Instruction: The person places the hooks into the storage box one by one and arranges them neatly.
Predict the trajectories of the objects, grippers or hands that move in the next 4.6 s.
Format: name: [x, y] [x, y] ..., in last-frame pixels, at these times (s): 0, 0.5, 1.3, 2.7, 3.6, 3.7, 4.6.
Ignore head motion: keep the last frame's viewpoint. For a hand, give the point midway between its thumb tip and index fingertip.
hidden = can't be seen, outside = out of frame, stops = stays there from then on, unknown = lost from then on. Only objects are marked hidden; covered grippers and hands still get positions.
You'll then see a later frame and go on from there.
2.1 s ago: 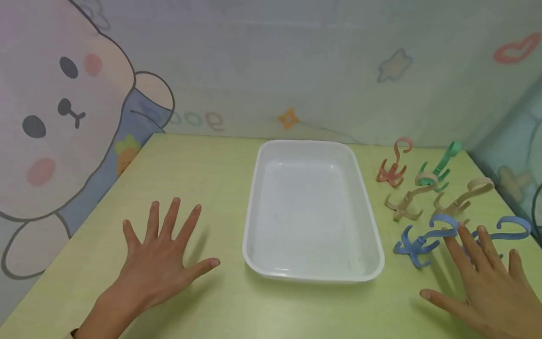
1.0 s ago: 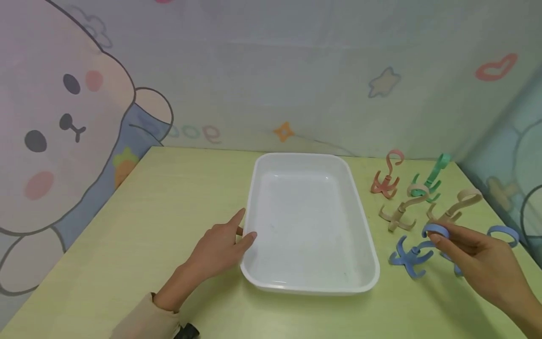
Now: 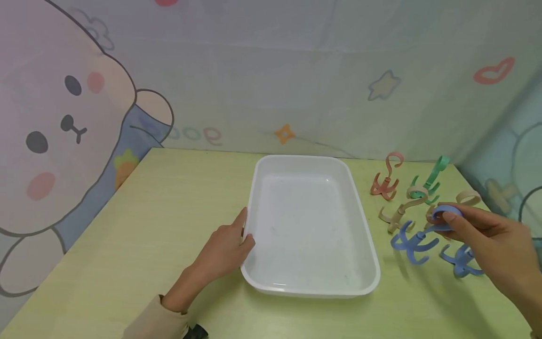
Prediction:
blue plastic four-prong hook: [420, 235] [415, 229] [383, 217] [327, 197] [300, 190] [297, 189] [285, 186]
left hand: [249, 217] [249, 219] [249, 220] [251, 225] stops
right hand: [427, 211] [424, 201] [394, 185] [328, 165] [297, 161] [294, 161] [281, 159]

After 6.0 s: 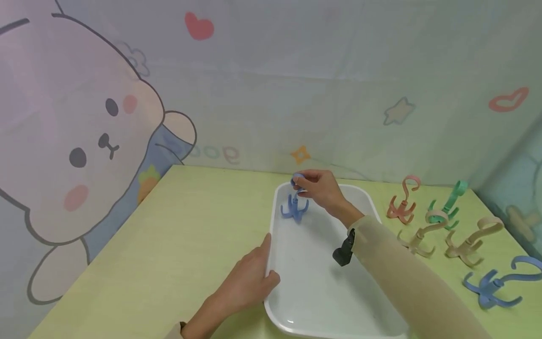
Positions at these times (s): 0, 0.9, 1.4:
right hand: [291, 178] [290, 180] [302, 174]

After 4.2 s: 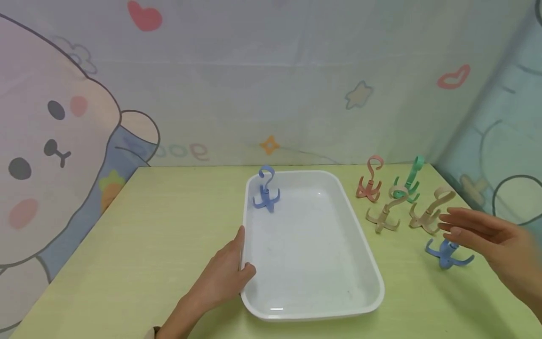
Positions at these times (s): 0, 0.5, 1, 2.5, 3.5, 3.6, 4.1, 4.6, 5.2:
blue plastic four-prong hook: [453, 246] [453, 246] [453, 246] [454, 244] [434, 239] [430, 238] [401, 220] [364, 200] [339, 192]

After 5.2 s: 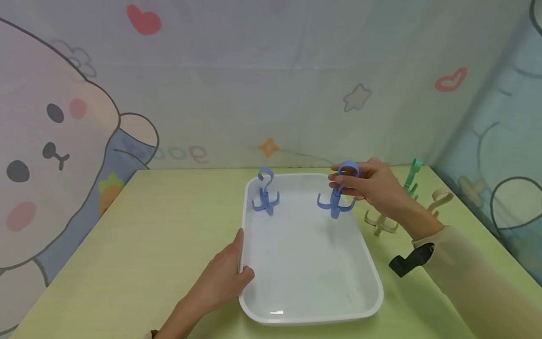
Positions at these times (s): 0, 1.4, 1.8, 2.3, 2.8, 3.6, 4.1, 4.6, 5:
blue plastic four-prong hook: [338, 193] [311, 187] [308, 188] [309, 190] stops
right hand: [328, 176] [303, 171] [299, 172] [299, 175] [301, 177] [304, 167] [320, 157] [340, 162] [350, 174]

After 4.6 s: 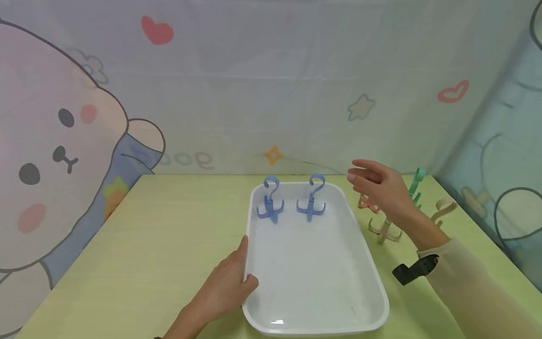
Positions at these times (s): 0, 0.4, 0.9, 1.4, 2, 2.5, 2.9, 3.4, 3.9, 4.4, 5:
right hand: [345, 169] [355, 181] [366, 199] [384, 205] [394, 209] [399, 213] [399, 209] [388, 206] [382, 207] [380, 203] [376, 200]

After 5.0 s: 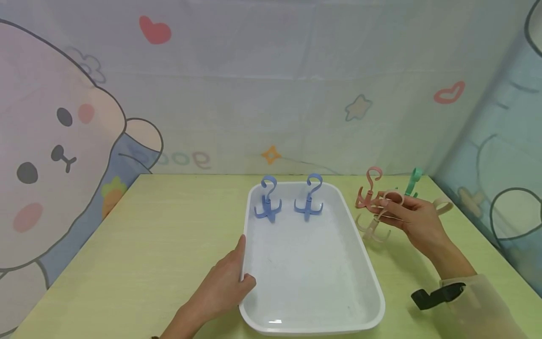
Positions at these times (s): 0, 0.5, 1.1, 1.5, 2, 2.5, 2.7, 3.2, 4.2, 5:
beige plastic four-prong hook: [377, 218] [376, 213] [361, 207] [343, 206] [325, 209] [308, 212] [301, 214] [289, 217] [276, 228] [272, 229]
right hand: [372, 200] [371, 193] [356, 186] [337, 187] [318, 190] [299, 194] [293, 197] [281, 202] [267, 213] [261, 214]

